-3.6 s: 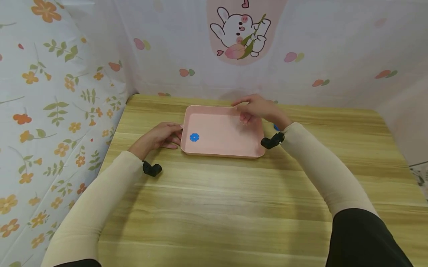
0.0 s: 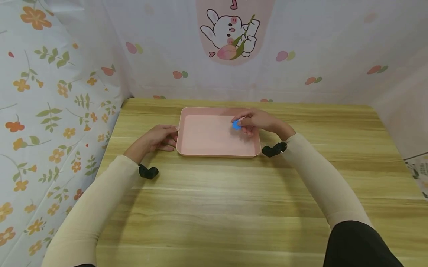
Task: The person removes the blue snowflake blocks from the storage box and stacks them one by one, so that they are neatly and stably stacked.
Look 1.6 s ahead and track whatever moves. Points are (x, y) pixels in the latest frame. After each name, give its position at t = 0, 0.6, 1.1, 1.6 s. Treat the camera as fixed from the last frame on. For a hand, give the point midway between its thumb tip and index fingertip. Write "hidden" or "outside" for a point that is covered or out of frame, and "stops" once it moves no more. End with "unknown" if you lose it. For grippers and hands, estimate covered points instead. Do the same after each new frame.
blue snowflake block: (237, 125) (265, 117) (275, 120) (274, 123)
right hand: (237, 122) (267, 116) (278, 117) (279, 119)

